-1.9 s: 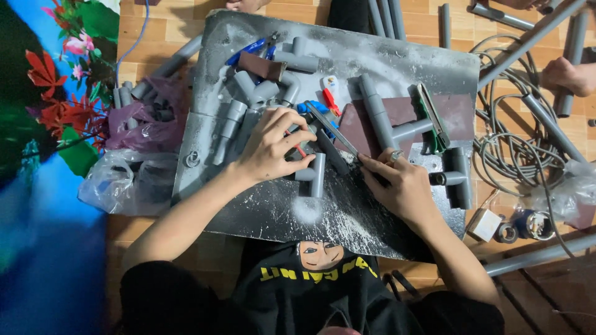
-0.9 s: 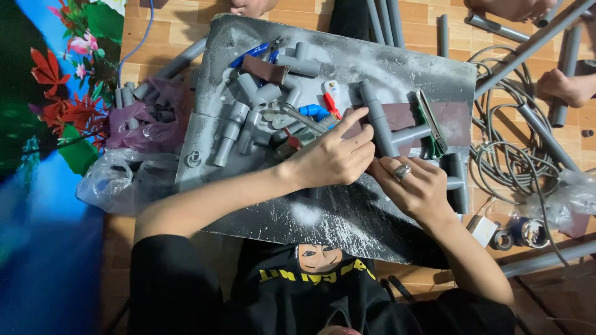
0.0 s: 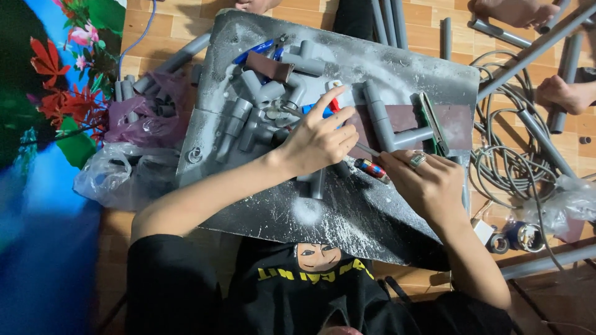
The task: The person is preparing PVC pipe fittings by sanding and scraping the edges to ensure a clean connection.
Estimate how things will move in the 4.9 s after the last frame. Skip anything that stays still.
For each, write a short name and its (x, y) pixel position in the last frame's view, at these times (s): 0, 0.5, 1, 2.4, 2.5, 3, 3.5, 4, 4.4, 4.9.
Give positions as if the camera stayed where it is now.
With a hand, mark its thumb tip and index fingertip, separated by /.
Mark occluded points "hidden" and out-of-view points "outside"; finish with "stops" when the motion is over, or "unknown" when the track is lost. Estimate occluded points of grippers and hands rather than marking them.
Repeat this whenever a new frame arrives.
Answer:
hacksaw blade with dark handle: (367, 149) (366, 150) (386, 146) (401, 126) (400, 125) (409, 122) (417, 122) (409, 122) (401, 116) (404, 112)
left hand: (363, 123)/(354, 130) (336, 120)/(333, 126) (318, 108)/(321, 114) (165, 48)/(158, 47) (162, 48)/(160, 53) (142, 32)/(134, 48) (138, 56)/(134, 55) (159, 74)/(150, 62) (160, 40)/(157, 25) (183, 23)/(183, 9)
right hand: (391, 159)/(387, 158) (405, 165)/(401, 167) (434, 161)/(427, 160) (451, 155)/(454, 147) (448, 156)/(452, 148) (455, 152)/(460, 144) (459, 153)/(465, 144) (449, 152)/(453, 145) (431, 157)/(441, 141) (427, 152)/(435, 137)

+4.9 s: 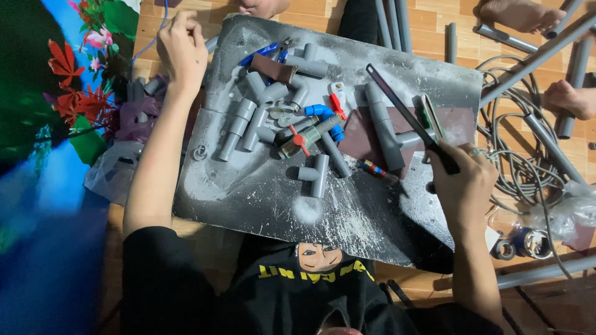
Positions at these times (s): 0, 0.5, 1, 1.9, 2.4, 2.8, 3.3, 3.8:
PVC ball valve with red handle: (305, 138) (305, 138) (305, 138) (322, 137) (324, 139) (309, 128) (313, 131) (313, 139)
hacksaw blade with dark handle: (408, 114) (411, 119) (397, 103) (354, 122) (365, 111) (372, 116) (367, 116) (366, 117)
left hand: (195, 27)/(195, 14) (198, 20)/(191, 24) (293, 72)/(288, 77) (326, 146)/(329, 128) (324, 168)/(333, 119) (321, 159)/(325, 118) (326, 156)/(328, 130) (317, 128)/(327, 124)
right hand: (431, 155)/(439, 139) (435, 159)/(440, 147) (424, 157)/(434, 152) (386, 175)/(380, 149) (387, 170)/(384, 146) (397, 177)/(391, 156) stops

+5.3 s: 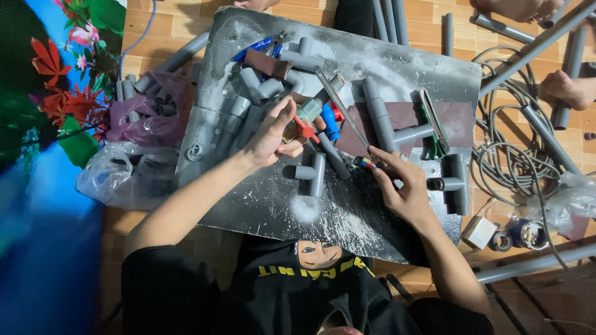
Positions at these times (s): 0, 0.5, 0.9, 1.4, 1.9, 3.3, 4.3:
PVC ball valve with red handle: (305, 115) (318, 127) (323, 132) (306, 113) (325, 136) (314, 124) (326, 141)
left hand: (291, 97)/(314, 94) (309, 111)/(324, 111) (309, 116)/(326, 120) (286, 92)/(311, 98) (315, 122)/(329, 124) (304, 109)/(318, 110) (321, 133)/(331, 127)

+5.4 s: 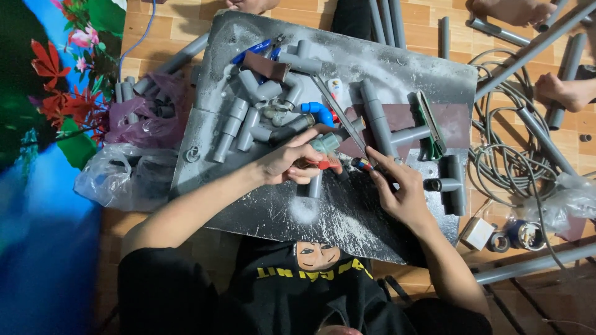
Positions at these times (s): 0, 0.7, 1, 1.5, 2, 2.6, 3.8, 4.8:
PVC ball valve with red handle: (325, 146) (325, 147) (325, 147) (326, 145) (315, 131) (327, 139) (317, 138) (316, 139)
hacksaw blade with dark handle: (343, 117) (347, 111) (349, 111) (346, 110) (349, 108) (353, 136) (337, 130) (315, 106)
left hand: (320, 157)/(342, 130) (316, 186)/(339, 121) (327, 177)/(343, 131) (326, 152)/(339, 153) (313, 124)/(328, 130) (318, 133)/(323, 128) (320, 140)/(316, 133) (316, 142)/(316, 135)
right hand: (375, 170)/(369, 146) (376, 168)/(370, 142) (379, 166)/(373, 141) (378, 167)/(370, 143) (379, 165)/(372, 142) (382, 176)/(371, 150) (380, 186)/(353, 154) (359, 160)/(335, 134)

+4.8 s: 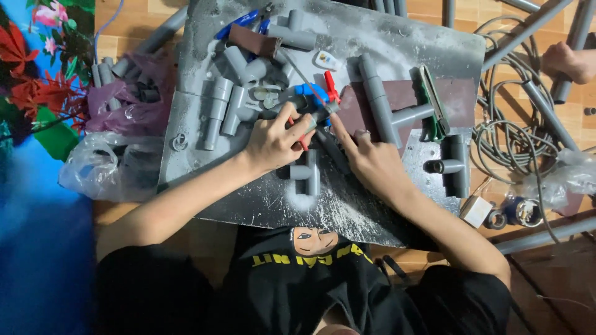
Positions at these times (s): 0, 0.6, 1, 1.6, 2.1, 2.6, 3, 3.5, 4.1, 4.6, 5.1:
hacksaw blade with dark handle: (310, 86) (327, 113) (311, 87) (314, 87) (321, 99) (338, 122) (311, 83) (306, 81) (315, 91) (333, 117) (340, 119)
right hand: (357, 144)/(331, 116) (372, 175)/(343, 147) (359, 148)/(334, 121) (362, 150)/(335, 121) (373, 162)/(343, 132) (385, 185)/(358, 150) (352, 147)/(334, 116) (350, 142)/(329, 112) (362, 152)/(337, 123) (377, 183)/(354, 150) (389, 181)/(361, 146)

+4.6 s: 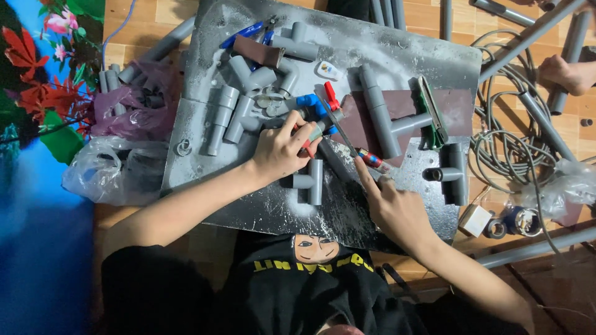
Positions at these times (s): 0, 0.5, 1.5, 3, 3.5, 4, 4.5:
hacksaw blade with dark handle: (337, 126) (344, 127) (317, 95) (327, 100) (330, 101) (328, 103) (318, 93)
left hand: (316, 135)/(314, 126) (318, 139)/(314, 129) (320, 143)/(321, 131) (326, 146)/(320, 126) (325, 144)/(318, 123) stops
right hand: (379, 190)/(356, 158) (390, 188)/(364, 153) (362, 156)/(340, 127) (360, 158)/(345, 133) (360, 161)/(346, 132) (364, 159)/(346, 130) (357, 149)/(337, 123)

